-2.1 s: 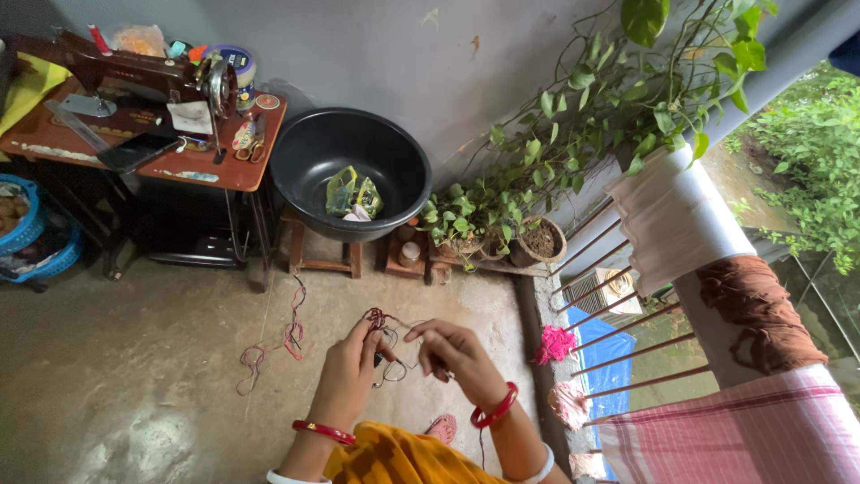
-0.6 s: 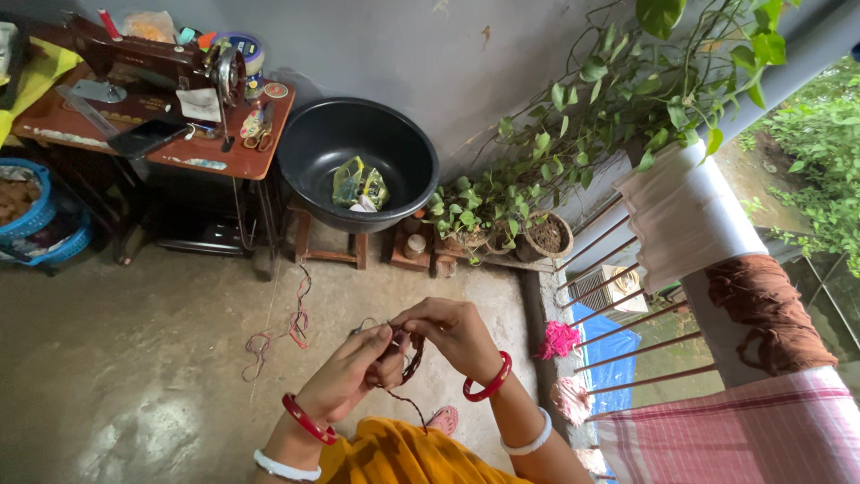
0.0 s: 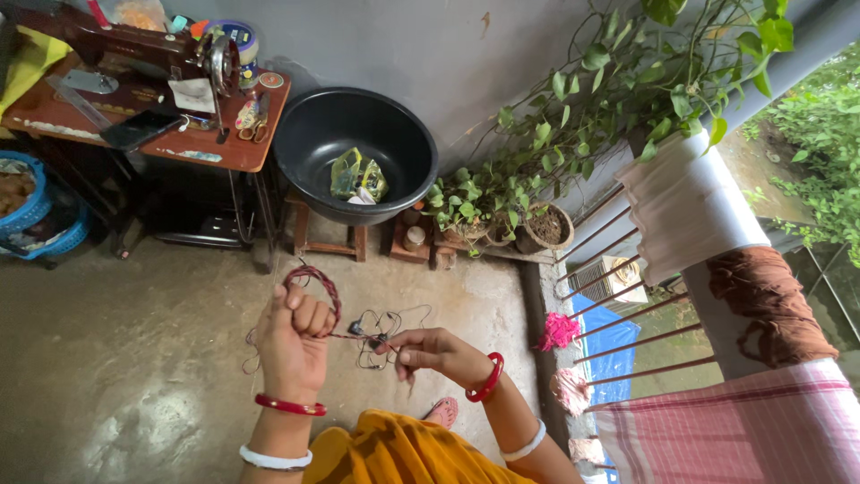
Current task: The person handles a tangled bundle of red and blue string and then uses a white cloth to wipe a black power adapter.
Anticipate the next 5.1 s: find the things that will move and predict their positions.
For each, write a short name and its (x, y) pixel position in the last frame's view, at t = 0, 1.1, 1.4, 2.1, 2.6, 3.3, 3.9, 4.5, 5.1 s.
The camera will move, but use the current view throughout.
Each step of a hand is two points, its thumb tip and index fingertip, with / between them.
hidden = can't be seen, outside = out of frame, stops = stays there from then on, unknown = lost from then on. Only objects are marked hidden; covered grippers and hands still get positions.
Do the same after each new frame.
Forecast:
red and black twisted string coil: (313, 296) (377, 331) (382, 326) (376, 312) (374, 308) (394, 327) (391, 323) (385, 319) (379, 314)
left hand: (277, 283)/(296, 309) (353, 303)/(355, 333) (351, 298)/(357, 325) (347, 289)/(358, 313) (347, 290)/(359, 314) (374, 305)/(378, 333) (367, 300)/(368, 329) (363, 292)/(370, 320) (351, 287)/(360, 311)
right hand: (404, 358)/(381, 353) (403, 283)/(401, 276) (396, 295)/(382, 292) (384, 316)/(378, 297) (397, 316)/(395, 311) (421, 269)/(422, 253) (391, 308)/(375, 291) (396, 326)/(386, 258) (400, 295)/(402, 286)

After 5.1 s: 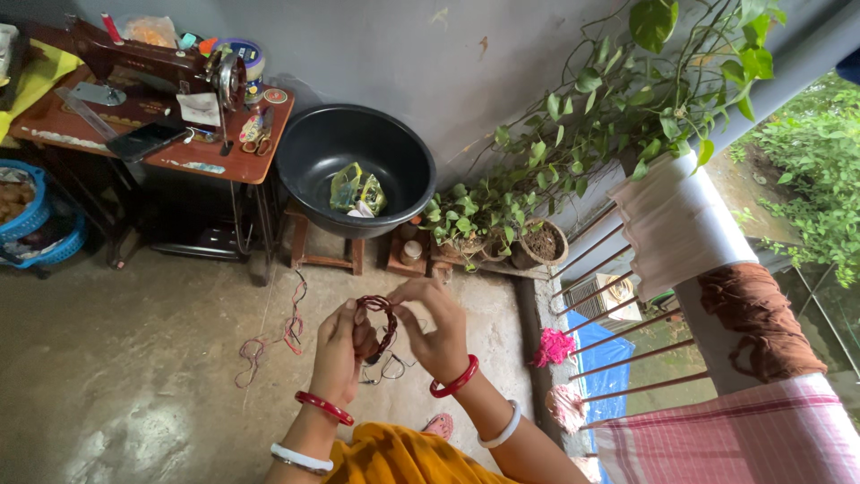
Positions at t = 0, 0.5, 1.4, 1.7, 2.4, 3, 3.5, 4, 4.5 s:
red and black twisted string coil: (378, 327) (390, 336) (382, 337) (382, 337) (389, 341) (389, 334) (397, 329) (394, 338) (389, 343)
left hand: (350, 300)/(359, 324) (373, 310)/(373, 338) (374, 314)/(370, 320) (370, 312)/(365, 317) (376, 319)/(374, 323) (375, 319)/(376, 318) (380, 330)/(383, 316) (379, 328)/(378, 310) (378, 325)/(379, 327)
right hand: (399, 308)/(401, 299) (418, 284)/(417, 272) (396, 324)/(385, 313) (393, 328)/(376, 285) (392, 317)/(387, 306) (385, 310)/(390, 312) (406, 300)/(411, 290) (404, 321)/(400, 322) (395, 317)/(391, 319)

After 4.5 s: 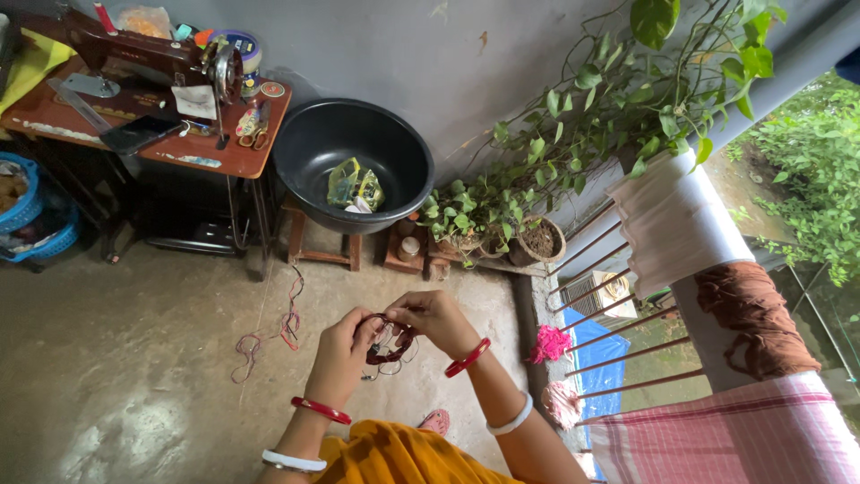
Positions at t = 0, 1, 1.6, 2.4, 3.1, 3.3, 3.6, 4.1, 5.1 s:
red and black twisted string coil: (386, 339) (382, 345) (390, 341) (382, 348) (383, 351) (378, 351) (382, 346) (419, 315) (477, 260)
left hand: (375, 320)/(375, 323) (372, 320)/(381, 329) (375, 329)/(376, 318) (373, 336)/(373, 321) (377, 323)/(382, 332) (373, 323)/(375, 333) (377, 321)/(379, 330) (410, 301)/(404, 304) (460, 254)/(460, 269)
right hand: (392, 313)/(388, 315) (386, 333)/(377, 324) (399, 313)/(397, 308) (395, 339)/(386, 323) (386, 338)/(389, 327) (382, 334)/(387, 327) (386, 329)/(385, 325) (421, 291)/(421, 310) (492, 229)/(473, 236)

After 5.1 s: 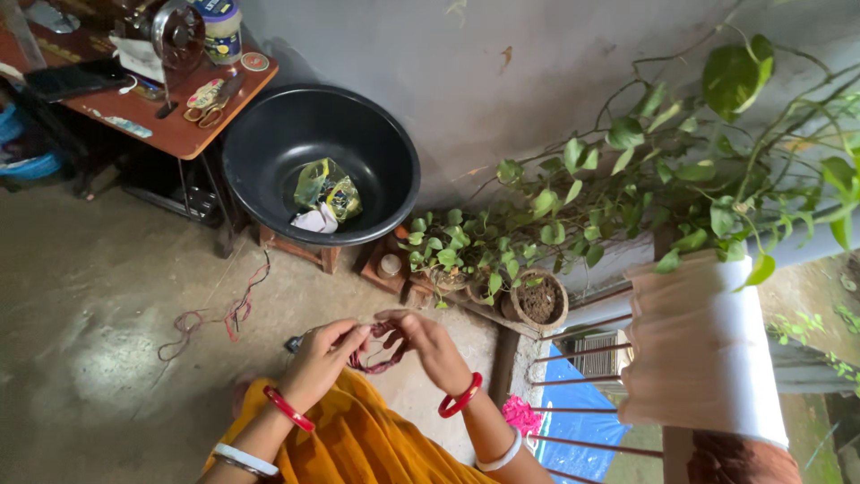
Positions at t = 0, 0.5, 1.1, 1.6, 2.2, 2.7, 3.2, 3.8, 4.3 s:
red and black twisted string coil: (378, 348) (354, 288) (354, 235) (345, 241) (327, 234) hidden hidden hidden hidden
yellow plastic bag: (327, 190) (327, 190) (315, 199) (320, 207) (315, 208) (324, 204) stops
left hand: (363, 331)/(360, 349) (312, 257)/(328, 262) (318, 223)/(315, 223) (309, 225)/(313, 212) (295, 236)/(300, 216) (256, 257)/(261, 244) (165, 348)/(169, 329) outside outside
right hand: (404, 319)/(381, 317) (378, 292)/(373, 280) (365, 237)/(367, 235) (351, 244)/(354, 242) (324, 235)/(335, 227) (324, 276)/(321, 268) (338, 363)/(330, 355) (335, 417)/(329, 411) (277, 444)/(272, 434)

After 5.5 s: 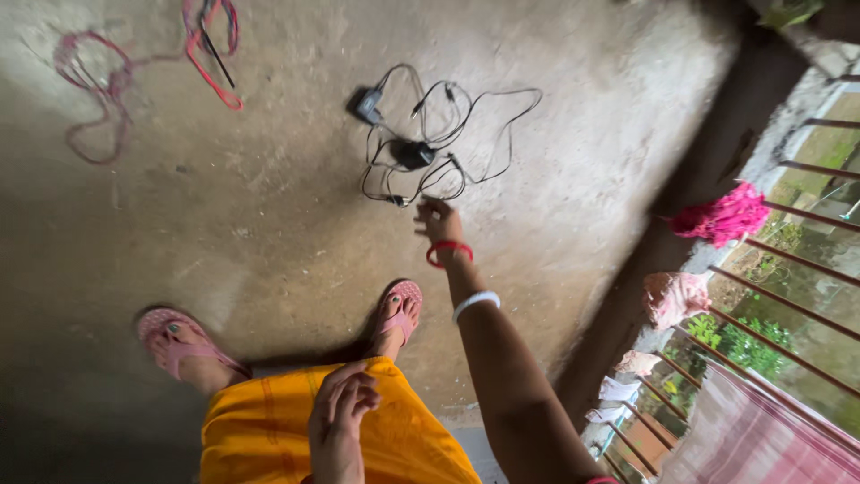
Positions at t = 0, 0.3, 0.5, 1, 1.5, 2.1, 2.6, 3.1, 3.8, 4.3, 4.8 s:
black power adapter: (414, 155) (435, 139) (417, 170) (344, 381) outside hidden hidden outside hidden hidden hidden
left hand: (350, 384)/(359, 367) (356, 379)/(361, 364) (349, 380)/(355, 365) (314, 441)/(286, 401) outside unknown
right hand: (419, 205)/(418, 194) (424, 146)/(440, 137) (416, 159)/(421, 170) (345, 415)/(350, 363) outside unknown

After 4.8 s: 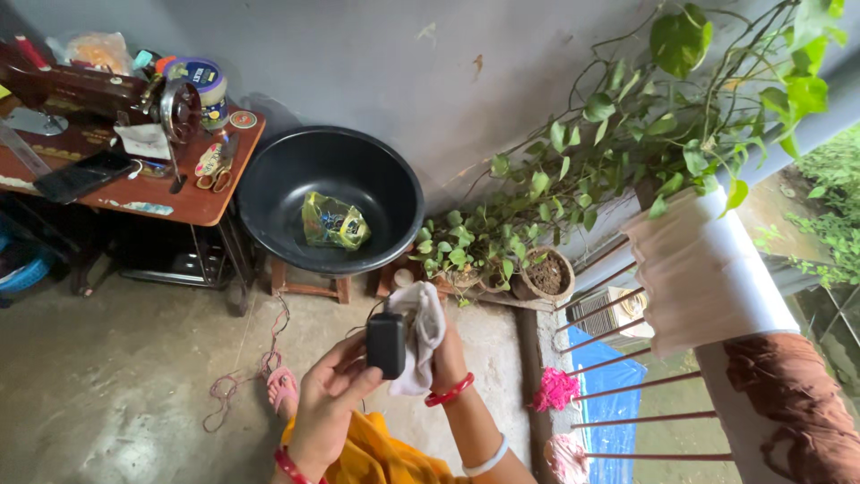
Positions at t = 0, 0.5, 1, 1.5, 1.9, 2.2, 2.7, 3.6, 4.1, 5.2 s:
black power adapter: (386, 346) (368, 380) (392, 407) (393, 403) (399, 410) (392, 405) (324, 385) (5, 468) outside (52, 272)
white cloth: (418, 333) (396, 366) (420, 364) (414, 373) (422, 377) (413, 365) (385, 385) outside outside outside
left hand: (378, 370)/(373, 327) (347, 362)/(386, 364) (381, 362)/(408, 400) (377, 366)/(406, 377) (380, 371)/(409, 384) (372, 373)/(398, 393) (288, 371)/(340, 377) outside/(41, 457) outside/(27, 396) (27, 276)/(64, 261)
right hand: (438, 298)/(412, 299) (396, 383)/(394, 354) (427, 370)/(426, 344) (395, 394)/(405, 369) (403, 398)/(414, 375) (407, 367)/(404, 362) (406, 368)/(395, 348) outside (22, 360)/(20, 353) (5, 278)/(17, 265)

